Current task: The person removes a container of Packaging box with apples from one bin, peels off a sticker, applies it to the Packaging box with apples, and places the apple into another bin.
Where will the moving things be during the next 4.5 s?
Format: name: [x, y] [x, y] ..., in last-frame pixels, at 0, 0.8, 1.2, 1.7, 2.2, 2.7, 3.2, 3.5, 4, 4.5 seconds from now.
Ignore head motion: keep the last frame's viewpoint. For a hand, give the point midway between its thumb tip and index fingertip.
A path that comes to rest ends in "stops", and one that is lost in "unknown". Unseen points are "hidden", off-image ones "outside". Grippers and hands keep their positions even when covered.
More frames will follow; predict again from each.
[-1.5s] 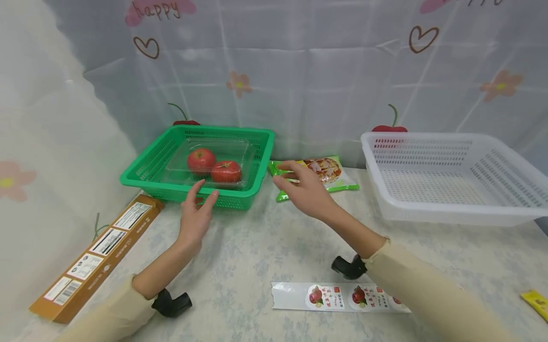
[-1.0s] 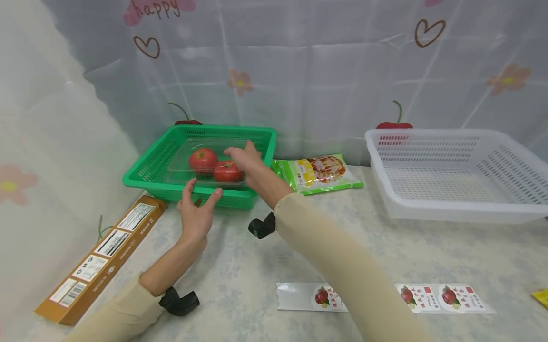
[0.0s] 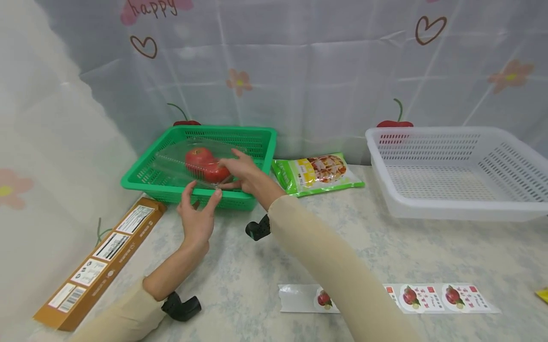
clear plastic box with two apples: [202, 164] [211, 150] [254, 158] [313, 193] [323, 210] [328, 208] stops
left hand: [208, 184] [209, 184] [209, 185] [209, 184] [209, 184] [209, 184] [209, 184] [210, 188] [257, 219] [295, 263]
right hand: [228, 155] [252, 143] [311, 154] [367, 190] [369, 207] [371, 208] [370, 207] [377, 210] [359, 232] [332, 274]

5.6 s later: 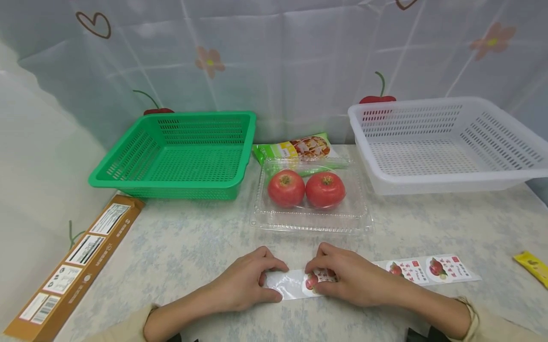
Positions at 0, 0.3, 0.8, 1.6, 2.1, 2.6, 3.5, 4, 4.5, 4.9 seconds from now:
white fruit label sticker: [319, 281] [319, 281] [319, 281] [321, 280] [321, 279] [321, 279] [333, 282] [347, 274] [339, 223] [328, 196]
left hand: [288, 285] [287, 285] [287, 284] [287, 284] [287, 284] [287, 285] [288, 285] [288, 285] [288, 283] [281, 246]
right hand: [310, 283] [310, 285] [309, 290] [311, 291] [316, 288] [316, 286] [329, 280] [345, 271] [341, 219] [331, 190]

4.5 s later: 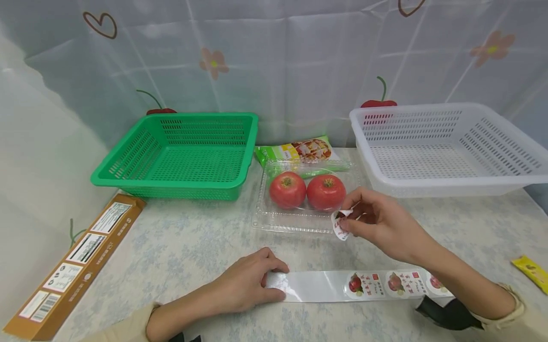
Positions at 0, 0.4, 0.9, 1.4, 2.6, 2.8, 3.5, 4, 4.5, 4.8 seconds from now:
white fruit label sticker: [341, 224] [329, 198] [315, 190] [310, 193] stops
left hand: [288, 284] [282, 247] [270, 210] stops
right hand: [342, 221] [332, 192] [319, 187] [314, 192] [317, 188] [315, 197] [314, 197] [311, 194] stops

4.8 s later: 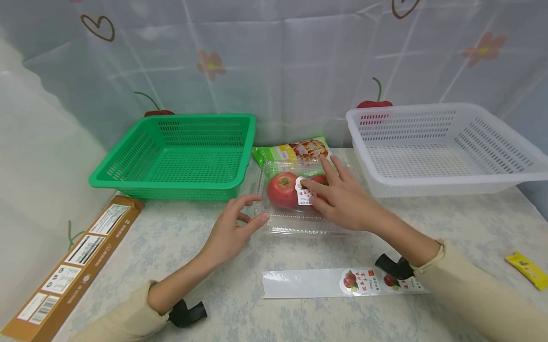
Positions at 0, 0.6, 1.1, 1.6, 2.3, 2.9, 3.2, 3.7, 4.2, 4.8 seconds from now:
right hand: [309, 190] [305, 189] [315, 190] [306, 184] [303, 186] [311, 193] [312, 194] [304, 187] [305, 184] [332, 173]

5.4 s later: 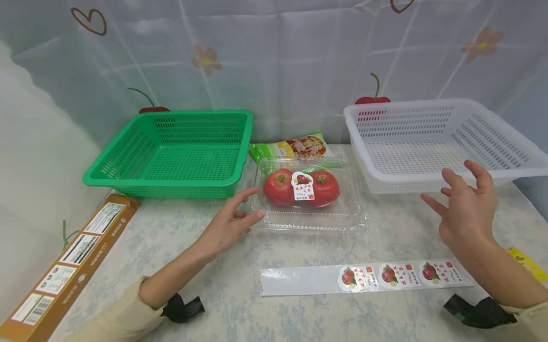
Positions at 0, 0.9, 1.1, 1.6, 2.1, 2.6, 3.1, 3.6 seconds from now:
clear plastic box with two apples: [307, 193] [307, 193] [307, 193] [307, 193] [306, 193] [311, 176] [342, 138] hidden
white fruit label sticker: [303, 186] [303, 186] [303, 186] [303, 186] [301, 185] [304, 168] [335, 129] hidden
left hand: [264, 201] [266, 195] [265, 196] [263, 193] [259, 194] [257, 180] [286, 142] unknown

